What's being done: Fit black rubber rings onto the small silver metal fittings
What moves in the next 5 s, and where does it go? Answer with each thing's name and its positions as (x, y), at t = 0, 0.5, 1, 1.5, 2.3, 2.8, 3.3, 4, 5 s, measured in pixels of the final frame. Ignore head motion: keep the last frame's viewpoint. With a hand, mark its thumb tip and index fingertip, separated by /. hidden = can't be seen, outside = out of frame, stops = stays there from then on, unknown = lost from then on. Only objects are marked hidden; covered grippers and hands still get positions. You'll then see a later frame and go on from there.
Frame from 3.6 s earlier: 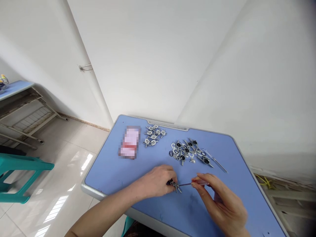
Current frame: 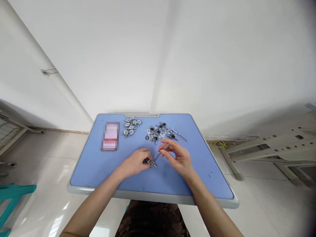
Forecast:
small silver metal fitting: (151, 163) (151, 163) (149, 160) stops
small screwdriver with clear and red handle: (161, 152) (163, 153) (169, 147) (175, 133) hidden hidden hidden hidden hidden
left hand: (149, 164)/(153, 164) (150, 164)/(153, 163) (148, 161)/(150, 159) (152, 159)/(148, 152) (137, 144)/(140, 143) (140, 145)/(150, 135) (140, 140)/(145, 137) (138, 140)/(142, 140) (153, 145)/(151, 140)
right hand: (162, 151)/(160, 142) (162, 151)/(164, 146) (169, 142)/(172, 138) (173, 136)/(171, 135) (166, 140)/(161, 137) (160, 144)/(152, 139) (160, 144)/(153, 140) (160, 144)/(154, 141) (152, 147)/(150, 147)

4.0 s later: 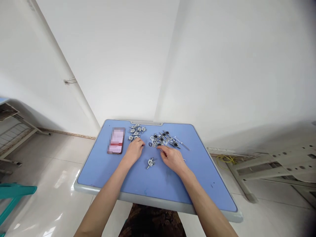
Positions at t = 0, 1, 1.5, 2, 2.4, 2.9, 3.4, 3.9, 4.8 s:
small silver metal fitting: (151, 163) (151, 163) (151, 163) (151, 163) (152, 164) (154, 166) stops
small screwdriver with clear and red handle: hidden hidden hidden hidden hidden hidden (176, 173) (170, 174) (172, 173)
left hand: (142, 146)/(145, 146) (157, 150)/(154, 146) (155, 150)/(156, 145) (146, 163)/(159, 155) (151, 167)/(157, 164) (153, 168)/(154, 168) (153, 168)/(156, 170) (157, 170)/(157, 171) (156, 170)/(156, 168)
right hand: (163, 151)/(157, 148) (155, 152)/(154, 152) (157, 151)/(155, 153) (161, 150)/(160, 152) (162, 152)/(161, 154) (163, 161)/(161, 164) (169, 171)/(164, 172) (166, 168)/(161, 170) (166, 170)/(159, 168)

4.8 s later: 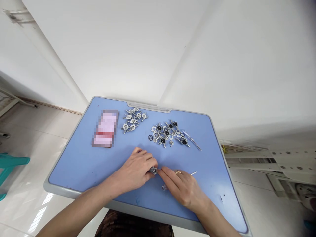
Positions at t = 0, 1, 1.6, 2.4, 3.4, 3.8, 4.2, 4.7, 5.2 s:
small silver metal fitting: (154, 170) (153, 171) (152, 166) (149, 161) stops
small screwdriver with clear and red handle: (175, 182) (174, 183) (177, 177) (172, 156) (161, 162) (160, 157) (160, 156) (160, 154) (161, 157)
left hand: (153, 171)/(154, 169) (156, 173)/(153, 172) (154, 169)/(153, 168) (151, 163)/(150, 161) (149, 161)/(150, 161) stops
right hand: (168, 177)/(158, 171) (169, 174)/(161, 172) (172, 172)/(165, 166) (185, 141)/(173, 147) (165, 153)/(157, 146) (163, 151)/(154, 137) (163, 150)/(154, 139) (164, 148)/(157, 133) (163, 151)/(156, 138)

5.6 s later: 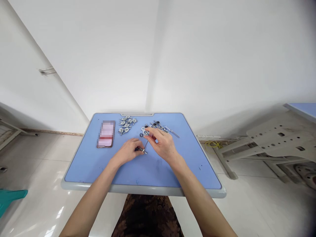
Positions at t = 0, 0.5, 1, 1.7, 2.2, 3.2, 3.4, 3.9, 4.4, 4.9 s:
right hand: (147, 135)/(143, 131) (145, 137)/(139, 133) (147, 135)/(142, 130) (146, 136)/(140, 129) (145, 136)/(141, 128) (148, 131)/(146, 124) (147, 133)/(146, 128) (150, 136)/(144, 129) (149, 135)/(144, 129) (147, 137)/(142, 131)

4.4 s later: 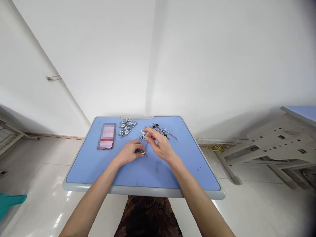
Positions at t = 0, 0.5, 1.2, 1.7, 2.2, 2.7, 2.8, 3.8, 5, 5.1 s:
small screwdriver with clear and red handle: (148, 141) (147, 142) (147, 141) (148, 142) (148, 142) (148, 142) (148, 142) (146, 132) (140, 126) (141, 126)
right hand: (148, 137)/(143, 131) (146, 139)/(142, 133) (147, 138)/(144, 132) (147, 138)/(145, 131) (147, 138)/(145, 129) (147, 138)/(146, 129) (147, 138)/(146, 128) (149, 128)/(150, 122) (141, 121)/(142, 119) (141, 121)/(142, 119)

